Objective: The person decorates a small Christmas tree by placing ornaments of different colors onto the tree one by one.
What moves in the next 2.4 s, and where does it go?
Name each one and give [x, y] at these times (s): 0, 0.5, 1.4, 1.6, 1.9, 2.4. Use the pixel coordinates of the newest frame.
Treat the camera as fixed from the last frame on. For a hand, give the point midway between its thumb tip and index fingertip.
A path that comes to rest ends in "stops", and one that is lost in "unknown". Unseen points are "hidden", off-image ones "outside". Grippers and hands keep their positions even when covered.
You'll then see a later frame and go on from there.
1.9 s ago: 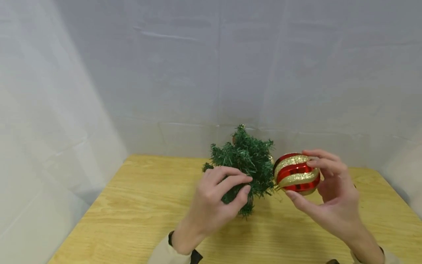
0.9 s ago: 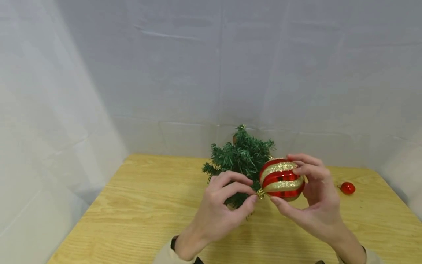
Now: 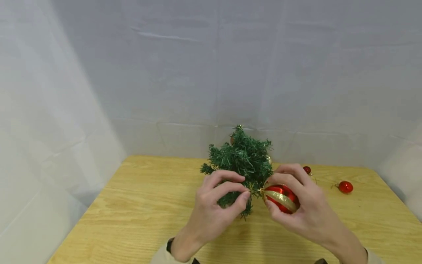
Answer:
large red and gold striped ornament: [282, 197] [282, 191] [275, 201] [261, 220] [263, 221] [261, 212]
left hand: [241, 192] [248, 195] [243, 192] [242, 190] [243, 189] [241, 178]
right hand: [261, 190] [253, 194] [254, 191] [255, 192] [259, 193] [257, 182]

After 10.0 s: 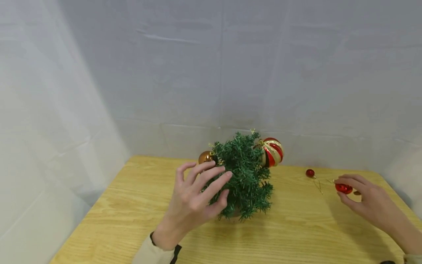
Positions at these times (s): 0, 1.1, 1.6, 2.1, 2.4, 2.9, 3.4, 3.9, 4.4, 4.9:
shiny bright red ball ornament: [344, 188] [328, 186] [316, 187] [309, 193] [302, 197] [285, 196] [272, 198] [267, 200] [269, 203] [278, 208]
left hand: [223, 179] [220, 182] [221, 183] [227, 186] [230, 189] [239, 193] [252, 199] [255, 201] [250, 200] [249, 199]
right hand: [327, 188] [315, 189] [306, 191] [303, 198] [300, 203] [285, 205] [272, 210] [268, 212] [269, 211] [272, 202]

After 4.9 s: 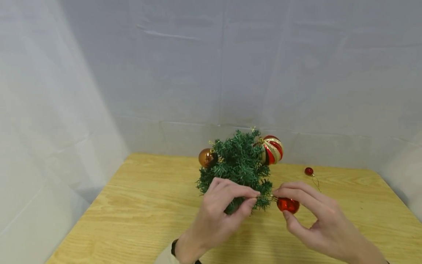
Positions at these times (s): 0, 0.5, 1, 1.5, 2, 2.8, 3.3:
shiny bright red ball ornament: [288, 204] [294, 207] [296, 209] [293, 209] [243, 203] [241, 194] [240, 192]
left hand: [249, 197] [252, 199] [252, 199] [252, 197] [249, 196] [230, 178] [229, 170]
right hand: [272, 199] [266, 199] [265, 201] [263, 199] [262, 198] [244, 180] [242, 172]

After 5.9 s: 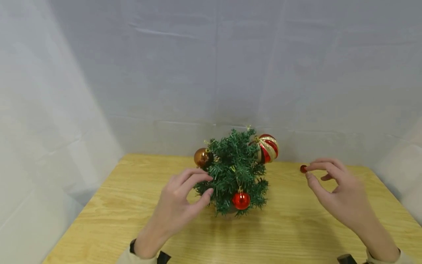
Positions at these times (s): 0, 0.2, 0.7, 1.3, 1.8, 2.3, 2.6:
small dark red ball ornament: [303, 169] [303, 169] [303, 169] [303, 169] [307, 176] [313, 185] [316, 187]
right hand: [299, 173] [308, 169] [308, 165] [301, 173] [300, 175] [303, 183] [308, 186]

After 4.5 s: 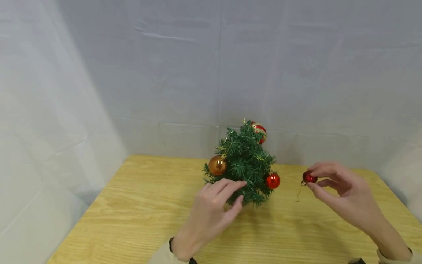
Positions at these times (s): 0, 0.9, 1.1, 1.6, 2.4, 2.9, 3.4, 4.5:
small dark red ball ornament: [310, 177] [301, 183] [296, 184] [284, 185] [271, 188] [276, 192] [280, 204] [240, 216]
left hand: [238, 189] [237, 190] [237, 190] [240, 191] [250, 198] [239, 194] [235, 192] [227, 196]
right hand: [303, 183] [292, 187] [289, 187] [277, 188] [265, 190] [269, 194] [257, 197] [246, 203]

